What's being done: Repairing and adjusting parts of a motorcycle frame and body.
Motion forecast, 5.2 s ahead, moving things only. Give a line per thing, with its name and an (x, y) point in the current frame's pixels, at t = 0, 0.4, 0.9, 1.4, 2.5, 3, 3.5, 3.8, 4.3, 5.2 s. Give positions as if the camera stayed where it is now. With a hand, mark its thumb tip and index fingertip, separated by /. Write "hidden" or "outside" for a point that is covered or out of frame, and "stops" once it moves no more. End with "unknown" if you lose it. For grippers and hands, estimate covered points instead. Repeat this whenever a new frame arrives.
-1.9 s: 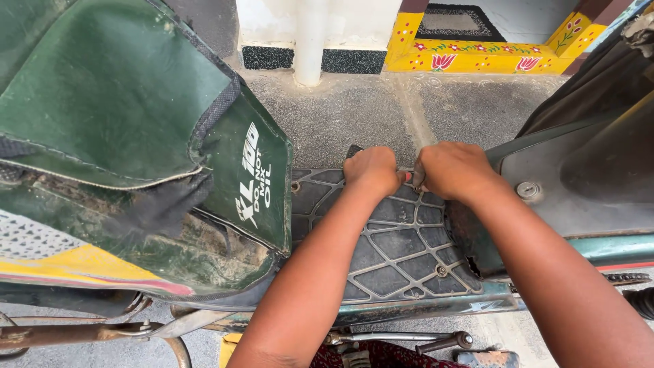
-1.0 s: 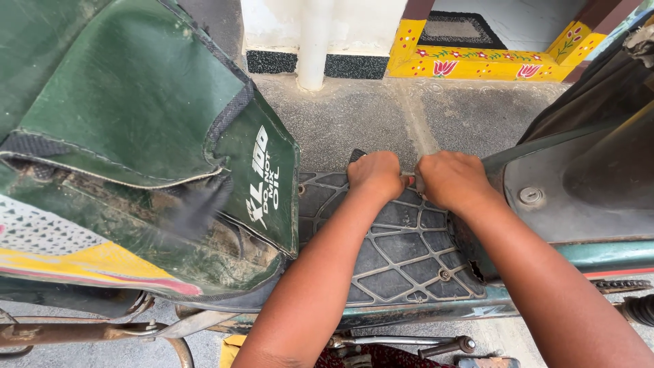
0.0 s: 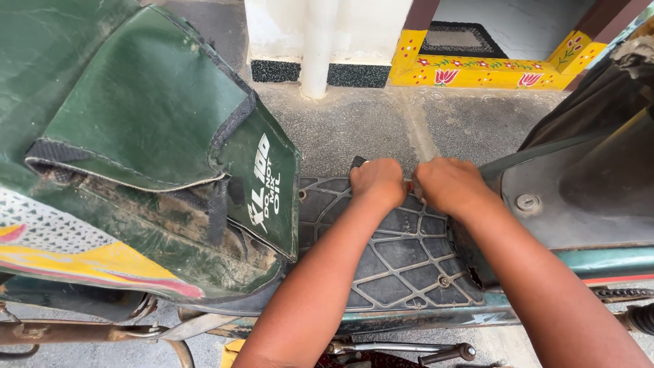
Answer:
left hand: (408, 188)/(392, 180) (407, 189)/(390, 181) (433, 295)/(416, 259) (444, 295)/(431, 282) (444, 290)/(429, 285) (445, 290)/(428, 287) (445, 286)/(428, 283) (441, 277)/(414, 246) stops
right hand: (427, 194)/(425, 186) (425, 189)/(426, 185) (423, 202)/(423, 192) (421, 200)/(421, 195) (426, 210)/(416, 186) (426, 212)/(434, 197) (425, 208)/(434, 190) (432, 199)/(434, 192) stops

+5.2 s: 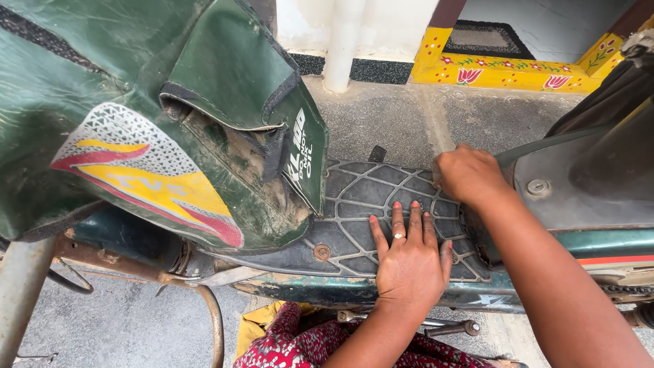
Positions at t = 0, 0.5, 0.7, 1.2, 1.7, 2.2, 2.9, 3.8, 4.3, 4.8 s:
left hand: (447, 244)/(421, 214) (447, 245)/(422, 215) (447, 245)/(422, 215) (447, 243)/(422, 214) (447, 242)/(422, 213) (447, 242)/(421, 213) (447, 241)/(421, 213) (406, 173)/(392, 164) (410, 168)/(395, 164) (427, 167)/(390, 167)

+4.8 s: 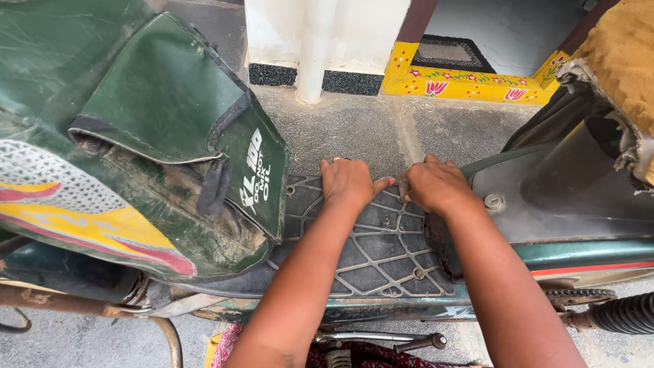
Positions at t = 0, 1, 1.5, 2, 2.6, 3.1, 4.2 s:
left hand: (393, 183)/(360, 183) (394, 186)/(364, 173) (391, 178)/(367, 172) (386, 174)/(367, 171) (390, 170)/(369, 171) stops

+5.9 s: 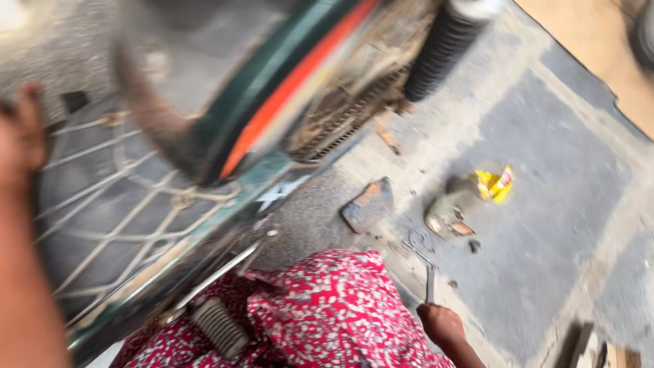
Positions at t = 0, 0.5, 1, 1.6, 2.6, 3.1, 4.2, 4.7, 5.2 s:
flat dark metal wrench: (430, 286) (432, 274) (430, 270) (412, 222) (94, 149) (93, 147) (90, 165) (98, 159) (90, 163)
right hand: (423, 310)/(422, 310) (429, 287)/(438, 284) (424, 285)/(438, 291) (424, 243)/(430, 245) (120, 155)/(112, 139) (121, 157)/(111, 142) (123, 174)/(110, 153) (149, 185)/(140, 177) (141, 185)/(134, 177)

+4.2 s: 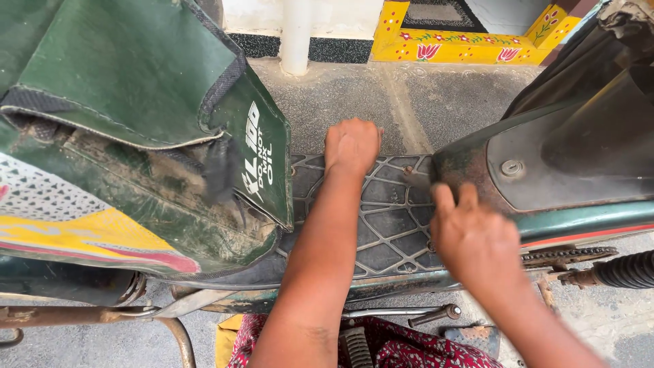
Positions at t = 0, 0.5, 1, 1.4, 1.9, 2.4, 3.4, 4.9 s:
flat dark metal wrench: (427, 191) (421, 188) (419, 188) (412, 191) (409, 191) (403, 190) (396, 186) (402, 149)
small rusty bolt: (408, 170) (407, 167) (407, 168) (408, 167) (409, 168) (410, 167) (410, 166) (420, 175)
left hand: (383, 132)/(367, 141) (381, 130)/(366, 139) (381, 131)/(368, 139) (381, 131)/(367, 139) (382, 131)/(369, 139) (383, 131)/(368, 140) (382, 129)/(369, 138) (362, 96)/(364, 124)
right hand: (443, 208)/(443, 193) (434, 220)/(434, 213) (434, 217)/(435, 211) (412, 228)/(421, 209) (398, 237)/(404, 208) (394, 241)/(387, 217) (408, 223)/(376, 202) (388, 120)/(385, 113)

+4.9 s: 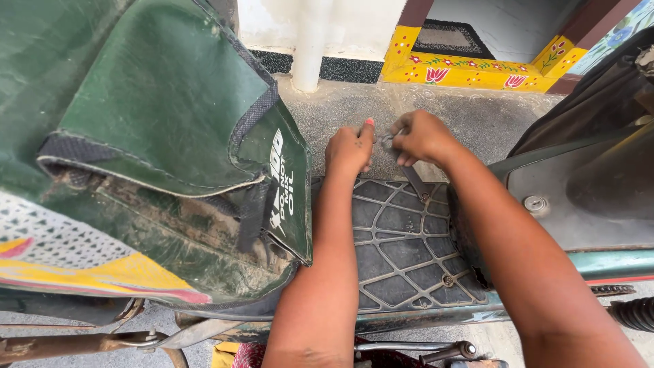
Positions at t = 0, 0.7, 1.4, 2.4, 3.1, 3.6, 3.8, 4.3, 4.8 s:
flat dark metal wrench: (410, 172) (443, 152) (473, 140) (473, 144) (474, 150) (472, 150) stops
left hand: (372, 119)/(373, 146) (414, 166)/(397, 165) (422, 199)/(422, 189) (428, 203)/(422, 185) (425, 203)/(427, 195) (423, 201)/(427, 188) (424, 205)/(423, 185) (422, 200)/(418, 191) (417, 202)/(423, 197)
right hand: (397, 143)/(393, 135) (455, 124)/(445, 112) (488, 107)/(493, 90) (485, 115)/(486, 96) (485, 121)/(482, 99) (486, 121)/(481, 101) (485, 122)/(480, 103) stops

